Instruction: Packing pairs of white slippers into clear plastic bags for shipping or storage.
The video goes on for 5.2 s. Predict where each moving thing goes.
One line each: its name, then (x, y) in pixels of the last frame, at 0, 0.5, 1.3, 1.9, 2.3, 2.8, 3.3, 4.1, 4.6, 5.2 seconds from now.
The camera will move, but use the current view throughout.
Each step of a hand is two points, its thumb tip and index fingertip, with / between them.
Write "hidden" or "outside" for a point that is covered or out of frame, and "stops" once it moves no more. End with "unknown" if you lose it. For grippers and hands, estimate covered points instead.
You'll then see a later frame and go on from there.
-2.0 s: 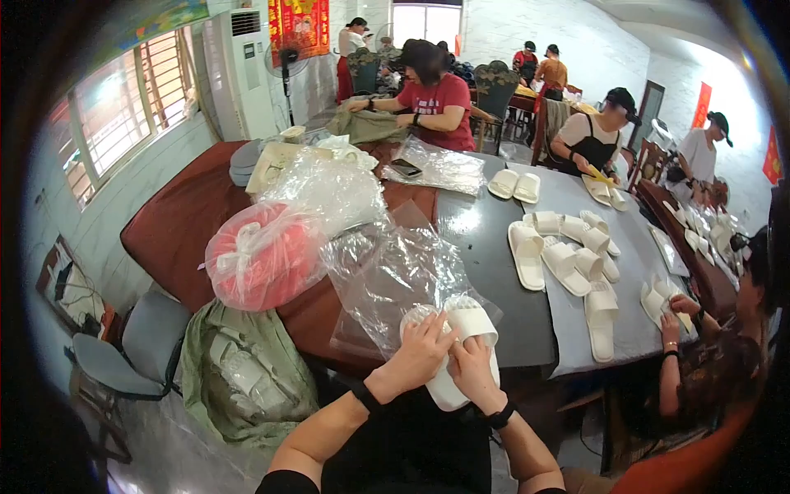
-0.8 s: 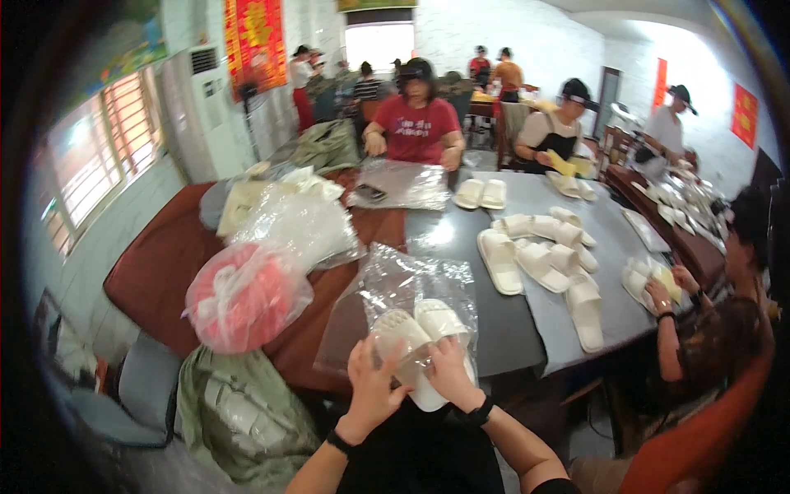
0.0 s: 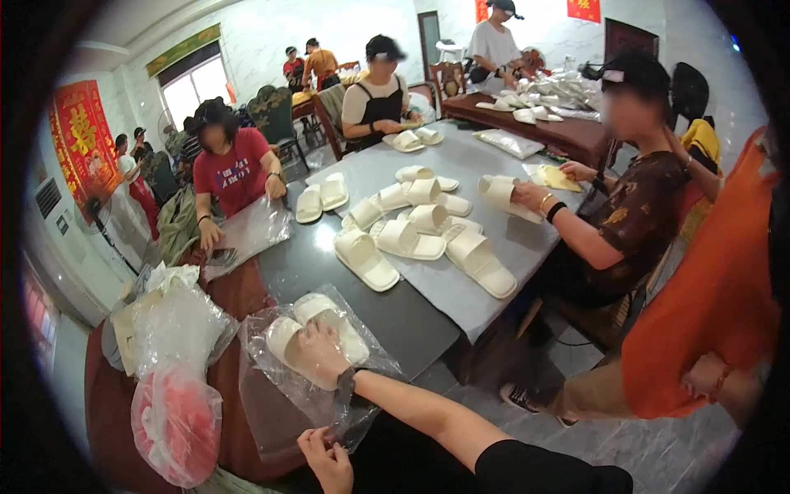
pair of white slippers: (316, 340) (322, 343) (322, 343) (324, 345) (327, 341) (293, 362) (256, 394) outside outside outside
clear plastic bag: (318, 364) (327, 364) (331, 367) (325, 353) (325, 343) (298, 364) (262, 395) outside outside outside
left hand: (340, 443)/(326, 426) (316, 428)/(310, 416) (333, 446)/(326, 419) (315, 411)/(316, 416) (320, 410)/(302, 384) (334, 394)/(299, 369) (265, 442)/(246, 421) outside outside outside
right hand: (306, 353)/(305, 333) (375, 425)/(365, 412) (420, 366)/(405, 360) (391, 342)/(399, 336) (386, 336)/(391, 331) (336, 371)/(334, 373) (362, 399)/(341, 382) outside outside outside

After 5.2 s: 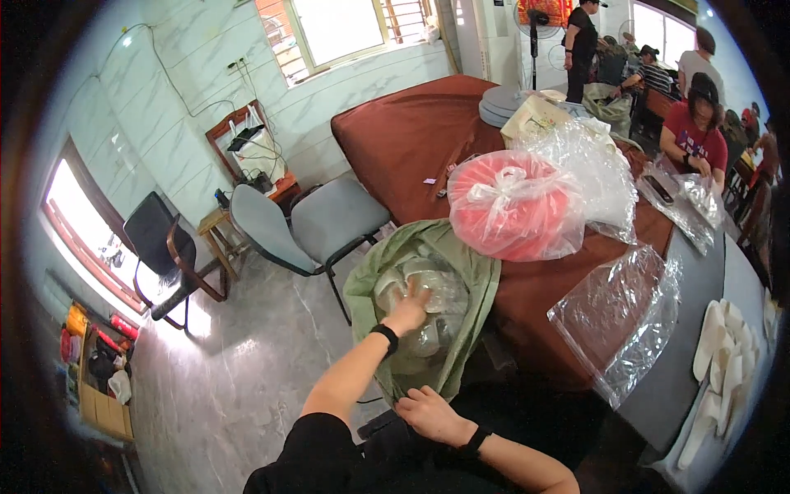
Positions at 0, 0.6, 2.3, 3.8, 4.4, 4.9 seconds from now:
pair of white slippers: (737, 381) (737, 381) (737, 381) (730, 372) (711, 380) (664, 390)
left hand: (418, 315)/(429, 291) (364, 305)/(374, 291) (493, 387)/(540, 366) (565, 379)/(586, 350) (565, 374)/(591, 348) (557, 369)/(590, 356)
right hand: (410, 418)/(406, 413) (405, 410)/(396, 399) (621, 402)/(633, 379) (719, 386)/(719, 380) (696, 378)/(704, 368) (649, 387)/(653, 388)

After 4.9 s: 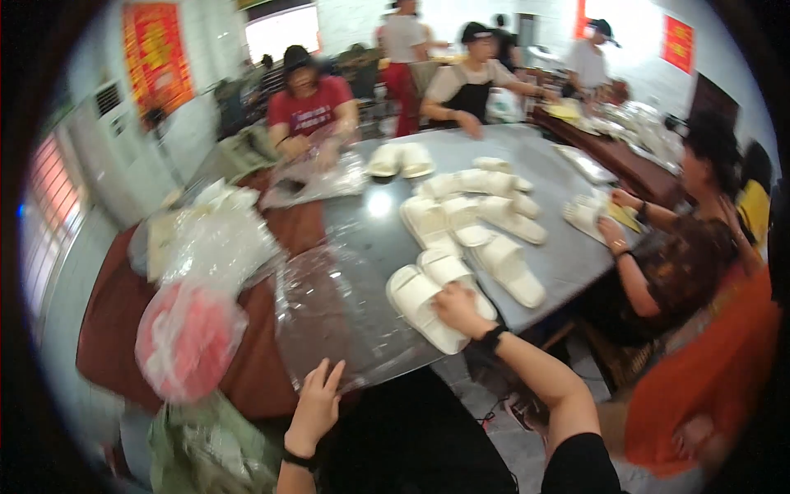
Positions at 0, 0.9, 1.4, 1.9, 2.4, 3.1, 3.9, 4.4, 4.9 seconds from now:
pair of white slippers: (439, 298) (457, 293) (437, 324) (317, 353) (341, 366) (427, 358) (386, 408) (372, 350) (352, 309)
clear plastic bag: (339, 319) (321, 324) (343, 321) (289, 305) (270, 342) (316, 335) (317, 341) (357, 352) (355, 342)
left hand: (336, 399)/(339, 368) (311, 374)/(307, 378) (298, 370)/(306, 376) (317, 411)/(322, 382) (318, 382)/(340, 357) (322, 402)/(318, 385) (317, 389)/(312, 381) (370, 399)/(367, 389) (364, 408)/(363, 400)
right hand: (427, 310)/(432, 305) (456, 304)/(460, 295) (445, 331)/(443, 322) (345, 362)/(327, 339) (381, 383)/(358, 362) (452, 378)/(437, 361) (403, 424)/(394, 409) (377, 361)/(376, 352) (343, 324)/(351, 314)

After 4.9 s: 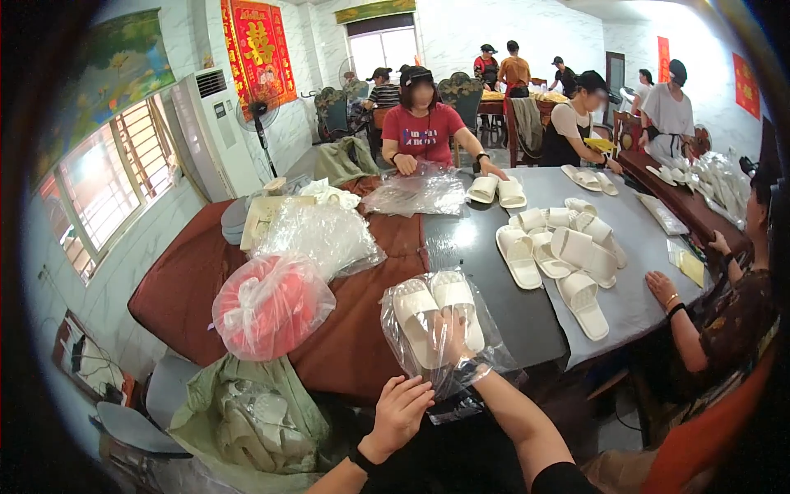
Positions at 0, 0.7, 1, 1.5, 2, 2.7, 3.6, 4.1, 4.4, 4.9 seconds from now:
pair of white slippers: (438, 316) (437, 318) (437, 318) (437, 318) (437, 318) (433, 324) (448, 365) (202, 398) (242, 413) (252, 422)
clear plastic bag: (444, 336) (453, 342) (452, 346) (446, 350) (438, 335) (433, 330) (448, 371) (189, 404) (236, 409) (257, 420)
left hand: (429, 401)/(432, 393) (417, 414)/(423, 372) (403, 403)/(420, 369) (390, 397)/(409, 380) (399, 394)/(406, 380) (395, 376)/(397, 343) (439, 400)/(454, 374) (213, 445)/(201, 429) (220, 431)/(213, 415) (279, 437)/(261, 418)
right hand: (426, 328)/(435, 321) (475, 392)/(476, 366) (541, 361)/(538, 336) (500, 383)/(484, 362) (503, 360)/(500, 358) (492, 354)/(497, 346) (498, 403)/(493, 402) (461, 406)/(450, 400) (462, 404)/(454, 398) (449, 412)/(442, 407)

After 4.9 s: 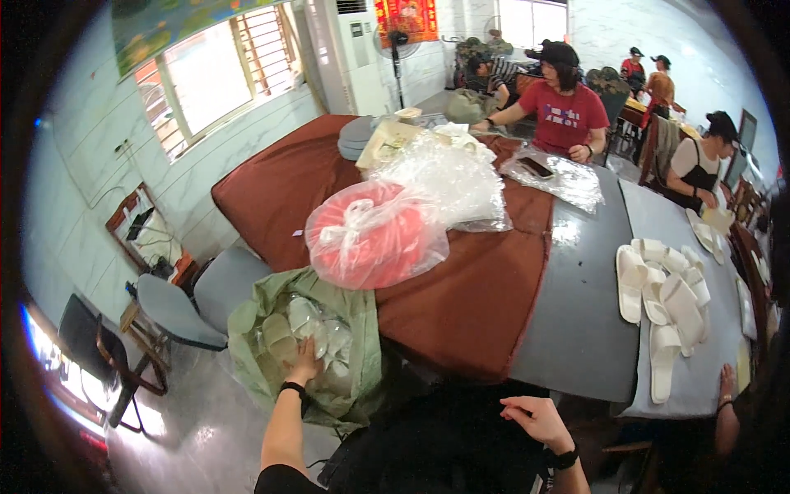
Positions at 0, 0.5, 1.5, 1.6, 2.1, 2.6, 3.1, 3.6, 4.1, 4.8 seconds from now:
pair of white slippers: (302, 336) (325, 324) (303, 331) stops
clear plastic bag: (309, 336) (327, 326) (302, 334) stops
stack of clear plastic bags: (447, 183) (447, 183) (447, 183) (447, 183) (448, 181) (447, 183) (446, 149) (561, 261) (583, 293) (549, 299)
left hand: (322, 359)/(313, 335) (335, 347)/(318, 335) (454, 242)/(442, 203) (449, 239)/(438, 201) (435, 224)/(448, 190) (436, 219)/(450, 193) (431, 195)/(427, 164) (538, 297)/(570, 271) (560, 331)/(588, 274) (501, 276)/(498, 229)
right hand: (508, 410)/(503, 401) (538, 371)/(531, 360) (565, 374)/(560, 367) (565, 378)/(560, 370) (568, 383)/(562, 377) (569, 385)/(564, 380) (571, 379)/(566, 374) (545, 376)/(556, 352) (590, 350)/(604, 337) (582, 335)/(583, 327)

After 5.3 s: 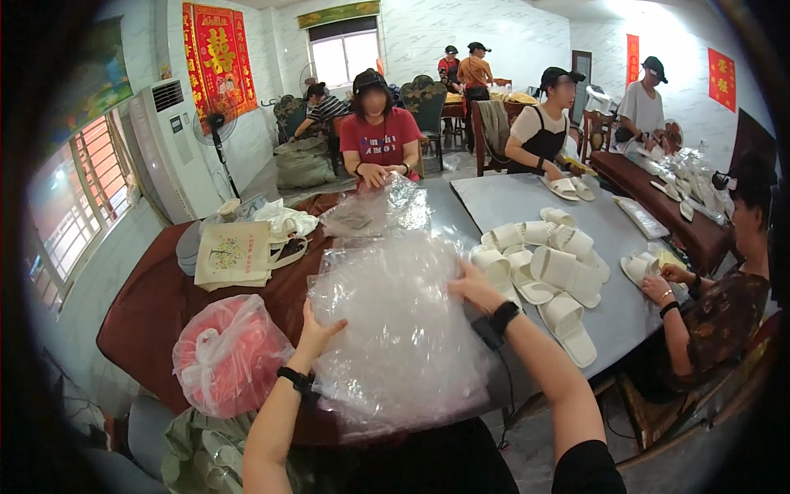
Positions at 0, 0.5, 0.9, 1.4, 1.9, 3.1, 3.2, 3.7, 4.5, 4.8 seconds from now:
stack of clear plastic bags: (397, 331) (382, 332) (385, 332) (378, 328) (384, 332) (388, 322) (388, 321) (370, 331) (387, 331) (384, 335)
clear plastic bag: (475, 266) (490, 255) (443, 183) (356, 292) hidden hidden hidden hidden hidden hidden
pair of white slippers: (567, 275) (567, 275) (567, 275) (567, 275) (567, 275) (570, 277) (569, 278) (544, 268) hidden hidden
left hand: (350, 326)/(315, 293) (335, 331)/(292, 310) (336, 322)/(287, 301) (394, 401)/(392, 375) (392, 417)/(387, 401) (364, 393)/(358, 352) (362, 393)/(358, 353) (373, 400)/(365, 361) (402, 388)/(391, 347) (407, 387)/(395, 344)
right hand: (445, 285)/(449, 261) (483, 275)/(491, 249) (463, 259)/(443, 212) (346, 316)/(340, 281) (388, 363)/(385, 320) (548, 278)/(546, 273) (546, 267)/(546, 264) (569, 259)/(564, 248) (433, 289)/(428, 284) (471, 296)/(470, 290)

